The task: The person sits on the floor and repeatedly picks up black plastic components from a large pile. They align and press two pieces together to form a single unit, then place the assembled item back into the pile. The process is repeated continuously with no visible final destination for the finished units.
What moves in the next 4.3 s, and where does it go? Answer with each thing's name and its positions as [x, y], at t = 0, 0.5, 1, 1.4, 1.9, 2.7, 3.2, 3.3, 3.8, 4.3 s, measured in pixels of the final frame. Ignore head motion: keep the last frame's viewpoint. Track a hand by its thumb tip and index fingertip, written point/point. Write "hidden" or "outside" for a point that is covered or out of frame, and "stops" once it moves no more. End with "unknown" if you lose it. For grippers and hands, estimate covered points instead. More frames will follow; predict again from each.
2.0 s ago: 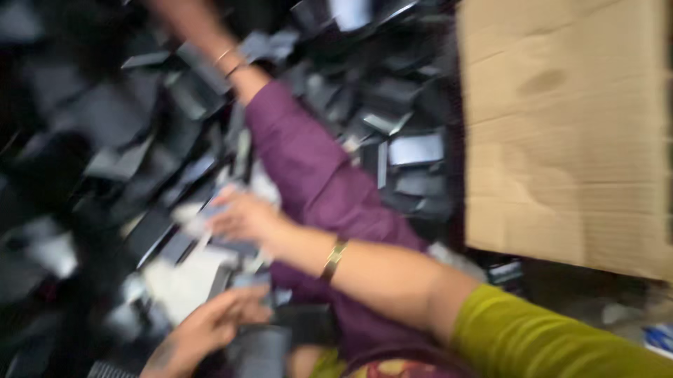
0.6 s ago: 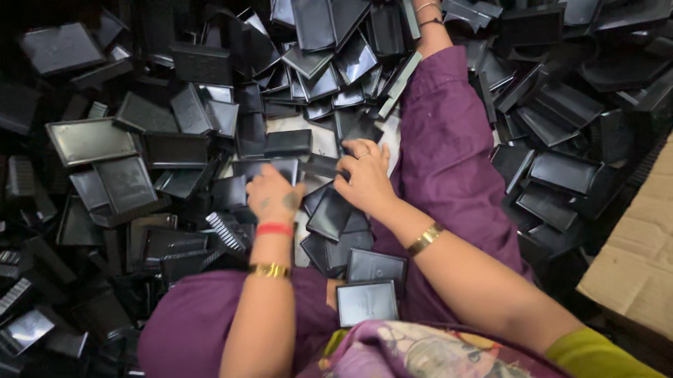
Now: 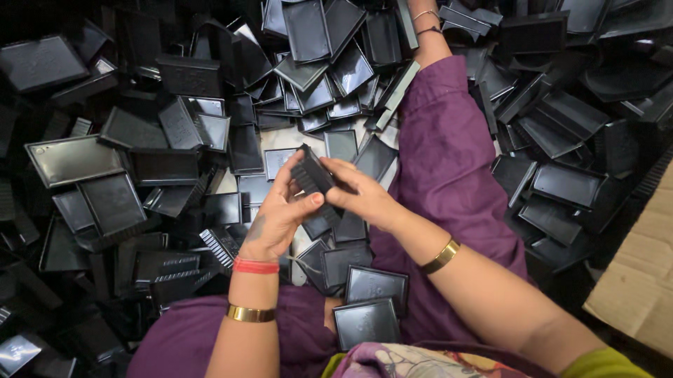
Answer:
black ribbed case half: [307, 181] [302, 185] [302, 186] [309, 196] [317, 178] [379, 326] stops
black plastic case half: hidden hidden hidden hidden hidden [282, 194] [301, 210] [312, 215] hidden hidden
black plastic case half: hidden hidden hidden hidden hidden hidden [318, 196] [319, 200] [363, 160] [364, 150]
left hand: [318, 197]/[304, 150] [326, 207]/[295, 148] [325, 206]/[294, 150] [324, 212]/[294, 149] [309, 175]/[300, 159] [286, 209]/[288, 202] [308, 188]/[310, 184] [310, 190]/[310, 185] [244, 175]/[242, 167] [300, 175]/[294, 168]
right hand: [328, 193]/[323, 162] [328, 191]/[318, 168] [333, 187]/[323, 171] [342, 176]/[328, 164] [334, 187]/[335, 163] [329, 201]/[327, 191] [326, 199]/[323, 161] [326, 200]/[320, 167] [365, 152]/[362, 145] [359, 159]/[355, 153]

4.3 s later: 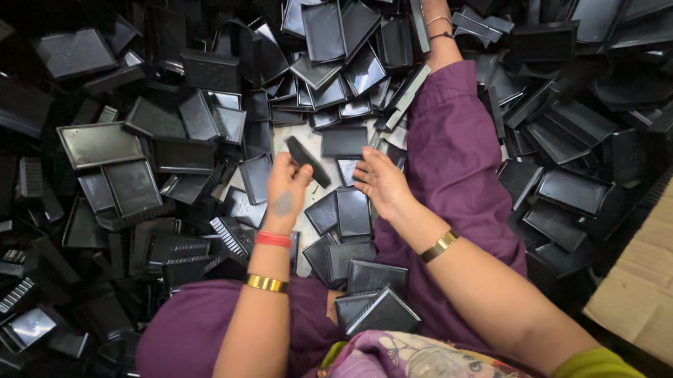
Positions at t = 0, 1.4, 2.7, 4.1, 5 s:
black plastic case half: [373, 145] [366, 138] [336, 190] [348, 218] [348, 218]
black ribbed case half: [308, 162] [274, 196] [308, 177] hidden hidden
black plastic case half: hidden hidden hidden [215, 158] [300, 157]
left hand: [309, 168]/[304, 160] [313, 196]/[300, 173] [316, 166]/[304, 164] [257, 173]/[246, 172] [314, 174]/[276, 147]
right hand: [368, 154]/[364, 148] [355, 155]/[372, 130] [333, 213]/[331, 179] [354, 160]/[365, 169] [353, 163]/[358, 142]

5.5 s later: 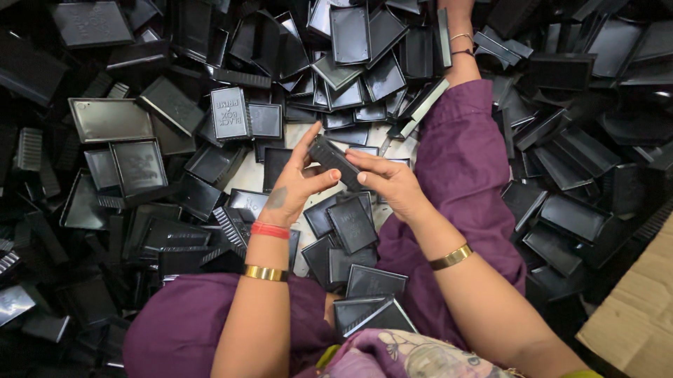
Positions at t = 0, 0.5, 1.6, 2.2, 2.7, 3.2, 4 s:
black plastic case half: [343, 161] [348, 232] hidden hidden hidden hidden hidden
black plastic case half: hidden [361, 167] [346, 162] [340, 163] hidden hidden hidden
black ribbed case half: hidden [393, 173] [404, 142] [361, 157] [351, 159] [356, 224] [356, 224]
left hand: [336, 175]/[316, 124] [274, 148]/[268, 157] [356, 179]/[333, 141] [340, 168]/[315, 144] [332, 165]/[327, 144] [339, 171]/[340, 175] [314, 172]/[319, 173]
right hand: [362, 176]/[351, 157] [369, 218]/[348, 212] [414, 138]/[395, 141] [359, 158]/[348, 148] [345, 181]/[344, 156] [382, 145]/[360, 156] [337, 193]/[337, 159]

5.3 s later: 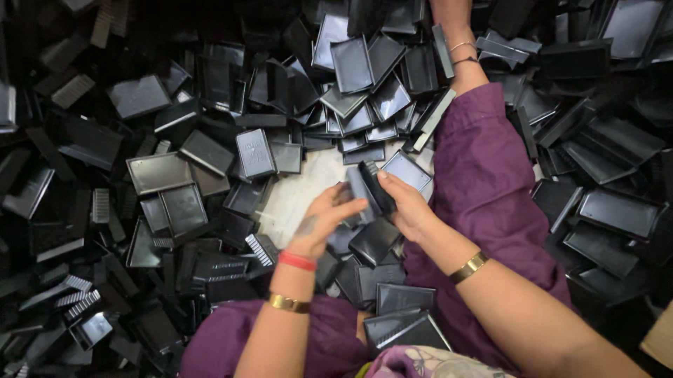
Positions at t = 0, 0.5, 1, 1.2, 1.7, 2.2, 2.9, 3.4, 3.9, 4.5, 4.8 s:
black plastic case half: [377, 187] [347, 192] [372, 294] [372, 294] hidden hidden hidden hidden hidden hidden hidden
black plastic case half: [359, 195] [343, 199] hidden hidden hidden hidden hidden hidden hidden hidden hidden
black plastic case half: hidden hidden hidden hidden hidden hidden [268, 194] [330, 197] [338, 224] [338, 224] [326, 196]
black ribbed case half: hidden hidden hidden hidden hidden hidden hidden hidden [385, 180] [368, 181] [371, 187]
left hand: [362, 206]/[355, 185] [339, 180]/[332, 176] [287, 248]/[283, 239] [297, 273]/[288, 235] [291, 289]/[283, 249] [286, 251]/[302, 223] [248, 189]/[250, 184] [315, 201]/[306, 188] [286, 205]/[279, 199] [325, 214]/[317, 203] [338, 210]/[313, 188]
right hand: [383, 177]/[368, 177] [361, 209]/[356, 189] [366, 179]/[355, 184] [347, 220]/[342, 213] [334, 298]/[319, 264] [335, 270]/[333, 237] [357, 249]/[345, 216] [367, 223]/[360, 178] [390, 186]/[381, 159] [384, 179]/[378, 169] [388, 180]/[373, 175]

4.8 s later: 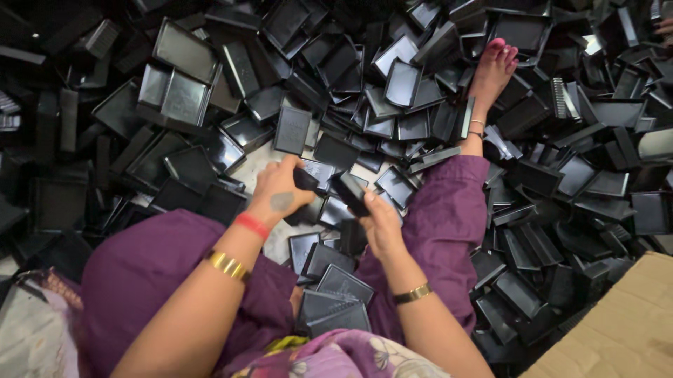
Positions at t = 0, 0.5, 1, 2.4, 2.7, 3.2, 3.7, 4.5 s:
black plastic case half: [306, 180] [341, 196] [340, 205] hidden hidden hidden hidden hidden
black ribbed case half: [350, 193] [361, 194] [353, 204] [354, 196] [363, 241] hidden hidden hidden
black ribbed case half: hidden hidden hidden hidden hidden [334, 208] [359, 208] [360, 189]
left hand: [310, 198]/[297, 167] [340, 199]/[332, 164] [341, 202]/[338, 179] [337, 194]/[332, 186] [266, 168]/[266, 169] [323, 216]/[329, 204] [323, 182]/[317, 167] [325, 205]/[323, 192]
right hand: [371, 195]/[356, 185] [381, 200]/[365, 186] [367, 206]/[357, 194] [362, 217]/[371, 187] [378, 216]/[363, 212] [352, 224]/[342, 202] [375, 195]/[346, 195] [330, 204]/[349, 178]

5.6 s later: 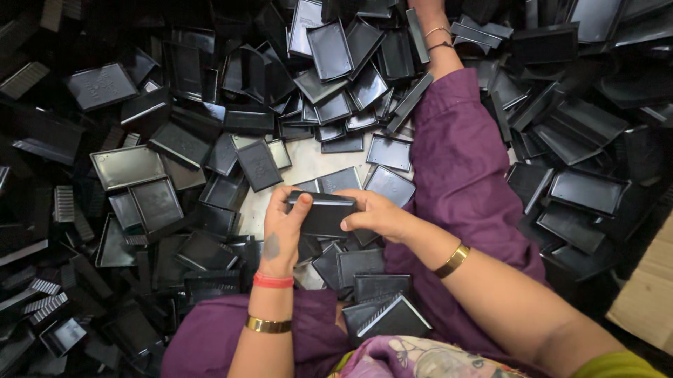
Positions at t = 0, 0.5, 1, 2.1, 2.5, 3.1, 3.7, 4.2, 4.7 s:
black ribbed case half: [322, 213] [311, 236] [349, 266] [349, 266] [349, 266] [349, 266] [349, 266] hidden hidden
black plastic case half: hidden hidden hidden [306, 198] [288, 200] [318, 197] [354, 183] hidden hidden
black ribbed case half: [389, 152] [389, 152] [389, 147] [378, 141] [376, 202] [336, 177] [346, 175] [382, 260] [382, 260]
black plastic case half: hidden hidden hidden hidden hidden hidden [268, 217] [280, 190] [388, 165]
left hand: [306, 196]/[304, 192] [265, 188]/[286, 214] [267, 200]/[259, 195] [288, 187]/[277, 179] [298, 219]/[297, 176] [303, 194]/[288, 167] [339, 178]/[333, 171] [306, 189]/[300, 191] [313, 182]/[307, 177]
right hand: [346, 227]/[325, 204] [340, 252]/[314, 220] [381, 159]/[395, 138] [385, 152]/[383, 148] [374, 176]/[374, 178] [362, 176]/[347, 168] [363, 182]/[363, 162] [350, 220]/[341, 179] [394, 146]/[380, 157]

